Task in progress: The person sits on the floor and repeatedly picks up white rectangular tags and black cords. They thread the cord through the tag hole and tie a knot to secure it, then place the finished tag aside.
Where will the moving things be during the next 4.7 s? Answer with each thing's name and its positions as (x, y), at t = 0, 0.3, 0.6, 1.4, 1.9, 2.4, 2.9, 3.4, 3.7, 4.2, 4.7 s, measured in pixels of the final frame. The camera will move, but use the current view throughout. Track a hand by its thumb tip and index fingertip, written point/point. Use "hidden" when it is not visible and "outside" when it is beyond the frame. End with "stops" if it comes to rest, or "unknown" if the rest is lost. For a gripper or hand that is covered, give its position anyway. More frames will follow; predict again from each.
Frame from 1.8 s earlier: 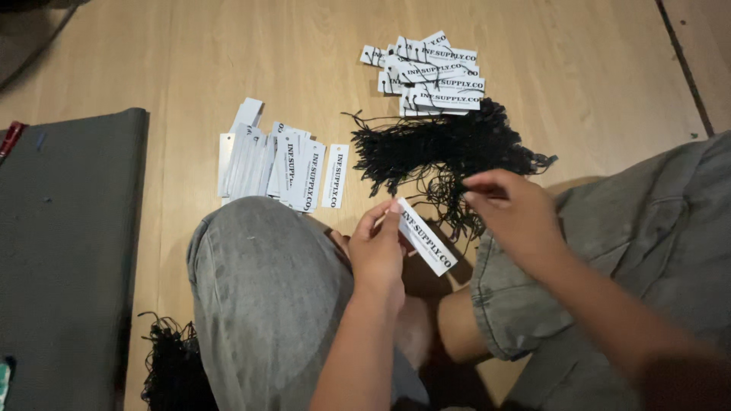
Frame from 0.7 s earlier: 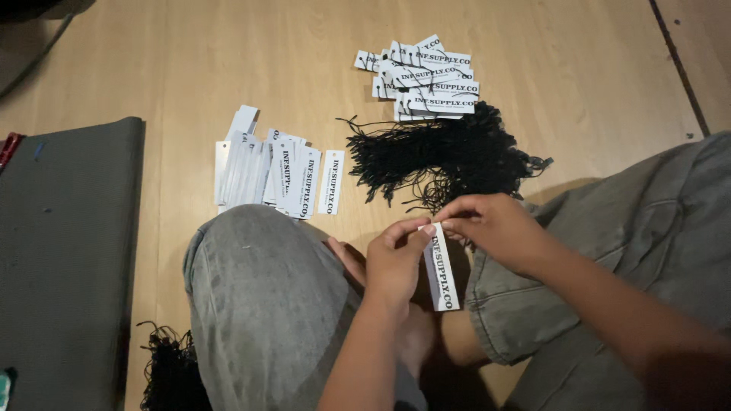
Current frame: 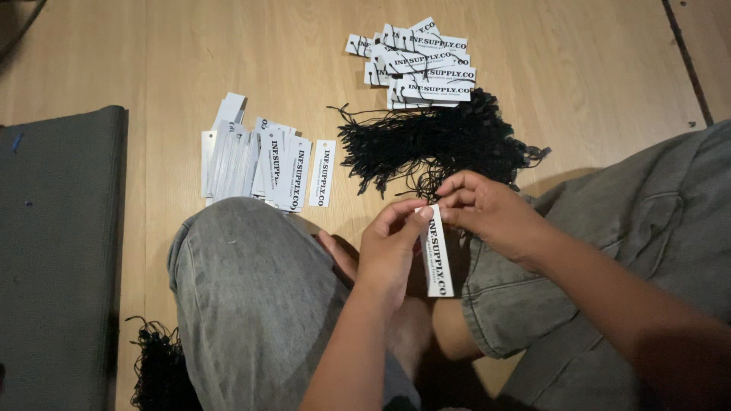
white printed tag: (436, 251) (430, 252) (427, 246) (441, 230) (463, 212) (460, 226) (461, 228) (454, 227) (463, 226) (447, 228) (427, 230)
black cord: (435, 201) (435, 202) (438, 201) (409, 203) (428, 198) (431, 205) (434, 204) (420, 210) (431, 202) (431, 202) (418, 213)
left hand: (435, 208)/(429, 202) (433, 207)/(423, 201) (441, 207)/(433, 196) (384, 192)/(403, 195) (416, 210)/(416, 207) (432, 219)/(436, 213) (440, 207)/(442, 209) (430, 210)/(434, 211) (441, 204)/(443, 207) (438, 206)/(435, 203) (409, 209)/(408, 210)
right hand: (442, 215)/(439, 192) (441, 215)/(440, 192) (442, 208)/(445, 187) (441, 217)/(436, 197) (462, 190)/(458, 175) (444, 212)/(437, 172) (448, 213)/(439, 177) (454, 194)/(444, 162) (443, 187)/(427, 213) (459, 186)/(454, 166) (439, 211)/(437, 177)

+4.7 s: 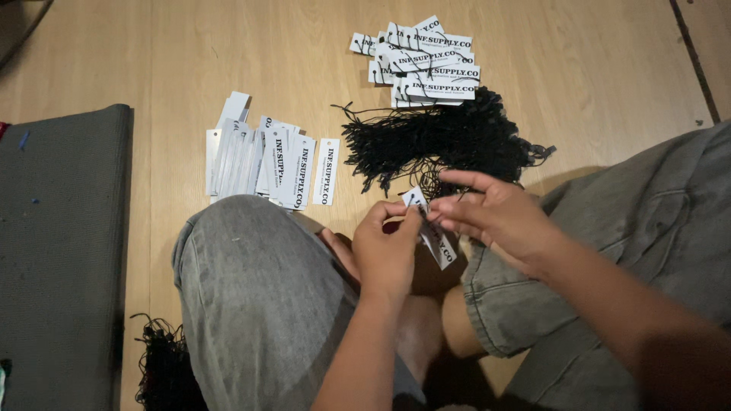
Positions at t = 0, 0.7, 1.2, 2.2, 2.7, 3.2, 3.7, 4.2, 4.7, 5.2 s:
white printed tag: (429, 229) (427, 201) (430, 189) (441, 201) (463, 248) (445, 229) (427, 207) (440, 201) (433, 206) (438, 193)
black cord: (420, 212) (422, 206) (414, 198) (418, 201) (440, 227) (426, 217) (420, 208) (420, 206) (411, 209) (413, 195)
left hand: (412, 208)/(410, 210) (414, 200)/(414, 205) (404, 193)/(408, 201) (413, 201)/(414, 208) (434, 223)/(432, 224) (419, 216)/(410, 220) (401, 206)/(395, 212) (411, 205)/(405, 213) (401, 204)/(398, 210) (406, 195)/(400, 202)
right hand: (442, 210)/(440, 177) (441, 214)/(428, 198) (441, 220)/(430, 205) (441, 223)/(432, 210) (473, 184)/(468, 163) (454, 197)/(464, 177) (441, 220)/(448, 208) (443, 217)/(452, 208) (481, 180)/(453, 199) (450, 203)/(456, 178)

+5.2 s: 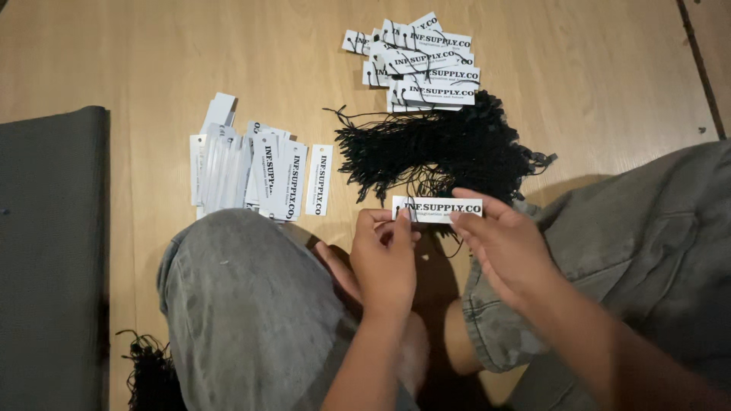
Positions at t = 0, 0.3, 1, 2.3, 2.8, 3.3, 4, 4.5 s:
white printed tag: (437, 210) (437, 169) (423, 89) stops
black cord: (411, 211) (412, 171) (404, 93) stops
white printed tag: (266, 170) (266, 170) (266, 170) (266, 158) (267, 158) (344, 199) (434, 270) (434, 265)
black cord: hidden hidden hidden hidden (427, 223) (432, 221) (444, 217) (447, 222)
left hand: (404, 212)/(397, 218) (403, 173)/(400, 179) (397, 96)/(388, 112) (309, 183)/(285, 174) (293, 174)/(289, 170) (334, 188)/(332, 152) (436, 234)/(440, 218) (438, 231)/(432, 216)
right hand: (450, 221)/(455, 192) (458, 177)/(456, 155) (452, 87)/(460, 58) (423, 224)/(425, 219) (428, 218)/(428, 213) (444, 221)/(431, 210) (454, 218)/(451, 204) (452, 223)/(434, 210)

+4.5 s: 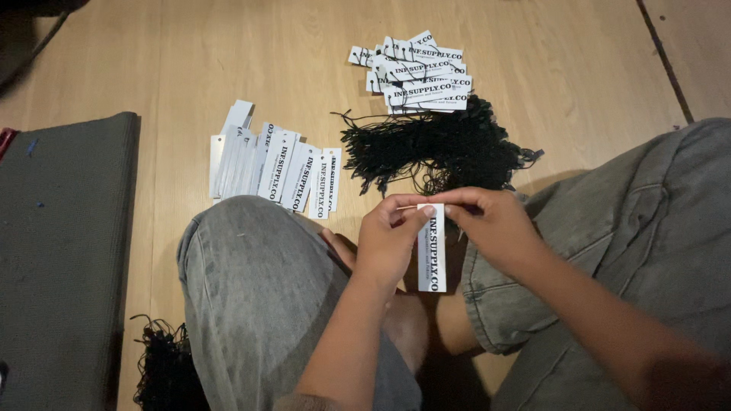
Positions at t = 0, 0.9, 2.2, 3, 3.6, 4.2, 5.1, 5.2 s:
white printed tag: (432, 248) (426, 245) (449, 198) (469, 221) (428, 243) (438, 236) (419, 196) (415, 191)
black cord: (443, 205) (438, 200) (433, 175) (436, 205) (429, 209) (434, 202) (419, 191) (411, 201)
left hand: (434, 211)/(429, 200) (437, 208)/(435, 203) (363, 180)/(371, 181) (415, 213)/(423, 212) (430, 212)/(439, 222) (440, 206)/(443, 204) (405, 188)/(399, 190) (395, 190)/(390, 192)
right hand: (447, 206)/(430, 195) (445, 218)/(437, 187) (474, 175)/(471, 176) (457, 200)/(479, 142) (436, 218)/(453, 153) (450, 186)/(435, 203) (458, 191)/(443, 173) (455, 196)/(439, 177)

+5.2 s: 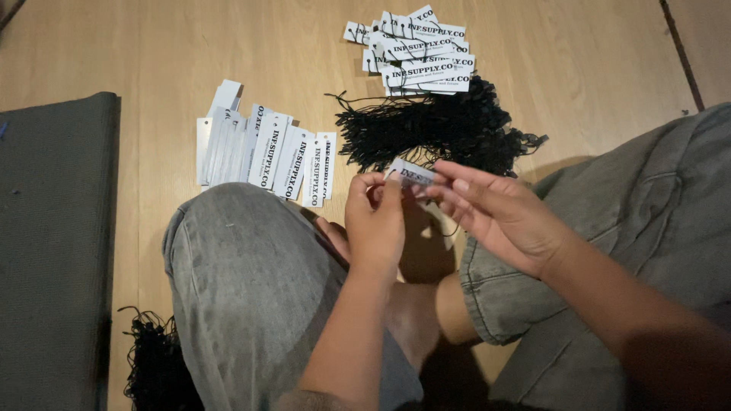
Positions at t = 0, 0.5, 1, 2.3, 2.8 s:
white printed tag: (416, 179) (425, 174) (416, 208) (420, 174) (432, 177)
right hand: (458, 185)/(441, 164) (447, 191)/(422, 191) (465, 188)/(439, 173) (455, 181)/(427, 185) (453, 180)/(439, 186)

